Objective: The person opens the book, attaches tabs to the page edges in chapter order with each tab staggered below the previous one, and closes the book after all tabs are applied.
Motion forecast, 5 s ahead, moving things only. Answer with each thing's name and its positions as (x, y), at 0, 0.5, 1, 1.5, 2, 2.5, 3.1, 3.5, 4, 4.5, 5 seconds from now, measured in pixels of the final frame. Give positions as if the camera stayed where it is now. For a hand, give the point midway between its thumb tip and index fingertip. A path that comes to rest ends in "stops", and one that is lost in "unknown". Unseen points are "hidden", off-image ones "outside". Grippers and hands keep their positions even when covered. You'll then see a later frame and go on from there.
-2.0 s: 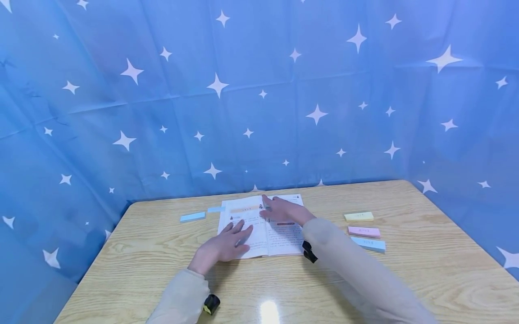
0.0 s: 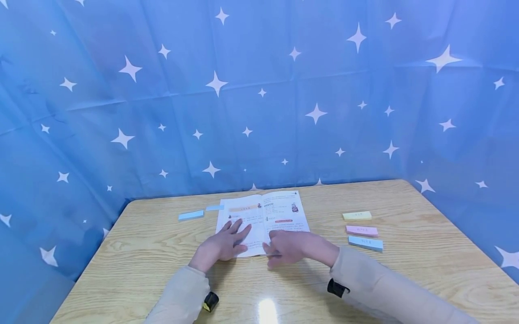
yellow sticky tab pad: (357, 216) (357, 216) (357, 216) (357, 216) (357, 216) (356, 216) (354, 217) (344, 210) (327, 206) (304, 211) (287, 222)
right hand: (273, 261) (275, 252) (294, 230) (327, 214) (353, 216) (363, 219) (363, 218) (354, 212) (336, 208) (314, 214) (299, 225)

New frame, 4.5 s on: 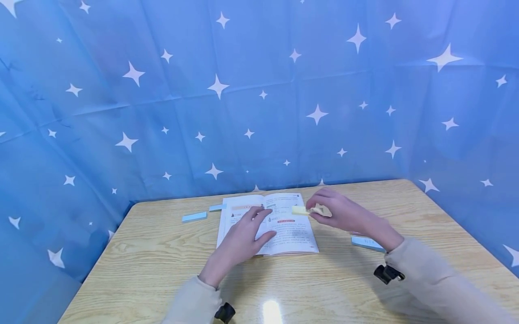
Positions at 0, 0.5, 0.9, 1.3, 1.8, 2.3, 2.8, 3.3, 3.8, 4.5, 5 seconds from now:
yellow sticky tab pad: (306, 212) (288, 222) (286, 223) (284, 224) (271, 222) (244, 219) (218, 221) (197, 224) (193, 229) stops
single yellow sticky tab: hidden hidden hidden hidden (295, 222) (296, 221) (298, 222) (298, 224) (297, 223) (305, 212) (311, 203)
left hand: (280, 222) (290, 223) (289, 226) (287, 228) (274, 225) (246, 221) (220, 223) (198, 226) (192, 230) (213, 218) (253, 218)
right hand: (316, 214) (301, 225) (297, 224) (298, 227) (303, 224) (307, 224) (308, 225) (308, 227) (307, 226) (314, 214) (319, 204)

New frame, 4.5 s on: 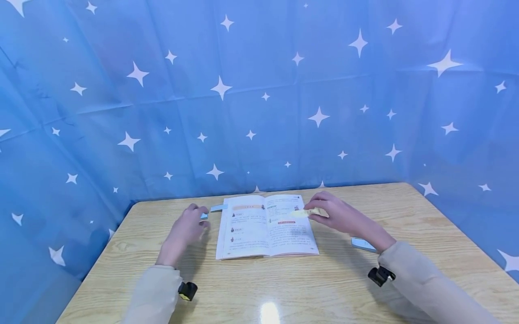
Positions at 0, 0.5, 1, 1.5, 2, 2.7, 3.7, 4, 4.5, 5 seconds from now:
single yellow sticky tab: (306, 213) (312, 204) (316, 204) (316, 205) (315, 208) (314, 210) (313, 212) hidden hidden hidden
left hand: (214, 218) (254, 219) (275, 223) (286, 225) (298, 227) (306, 220) stops
right hand: (314, 215) (320, 206) (323, 206) (324, 206) (323, 209) (322, 213) (316, 212) stops

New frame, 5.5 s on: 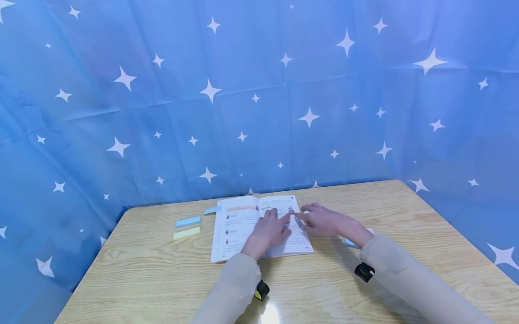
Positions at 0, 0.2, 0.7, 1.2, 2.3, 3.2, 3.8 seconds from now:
single yellow sticky tab: hidden hidden (307, 212) (307, 212) (307, 212) (304, 217) (299, 192)
left hand: (297, 222) (291, 224) (276, 236) (259, 241) (253, 244) stops
right hand: (304, 222) (303, 225) (301, 239) (303, 241) (299, 243) (295, 232) (287, 216)

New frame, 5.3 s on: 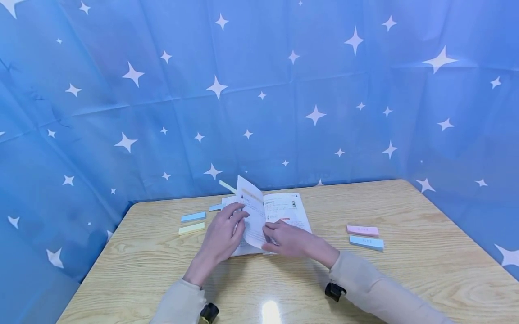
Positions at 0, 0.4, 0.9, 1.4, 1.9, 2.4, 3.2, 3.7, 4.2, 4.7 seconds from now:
single yellow sticky tab: (230, 188) (215, 208) (215, 219) stops
left hand: (251, 218) (254, 229) (261, 235) stops
right hand: (273, 245) (273, 248) (269, 239) (268, 208) (266, 200) (264, 206) (269, 235) (275, 261) (282, 252) (306, 237)

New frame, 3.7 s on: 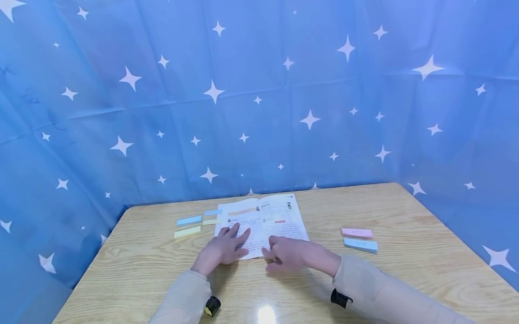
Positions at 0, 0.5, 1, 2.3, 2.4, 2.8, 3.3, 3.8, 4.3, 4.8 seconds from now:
pink sticky tab pad: (357, 233) (357, 233) (357, 233) (355, 233) (355, 233) (353, 225) (330, 217) (304, 220) (289, 222) (287, 226)
left hand: (255, 241) (255, 241) (254, 241) (254, 241) (255, 241) (254, 239) (257, 233) (280, 225) (288, 226) (286, 228)
right hand: (271, 263) (277, 254) (302, 239) (359, 235) (360, 236) (358, 230) (336, 220) (310, 220) (295, 225) (292, 228)

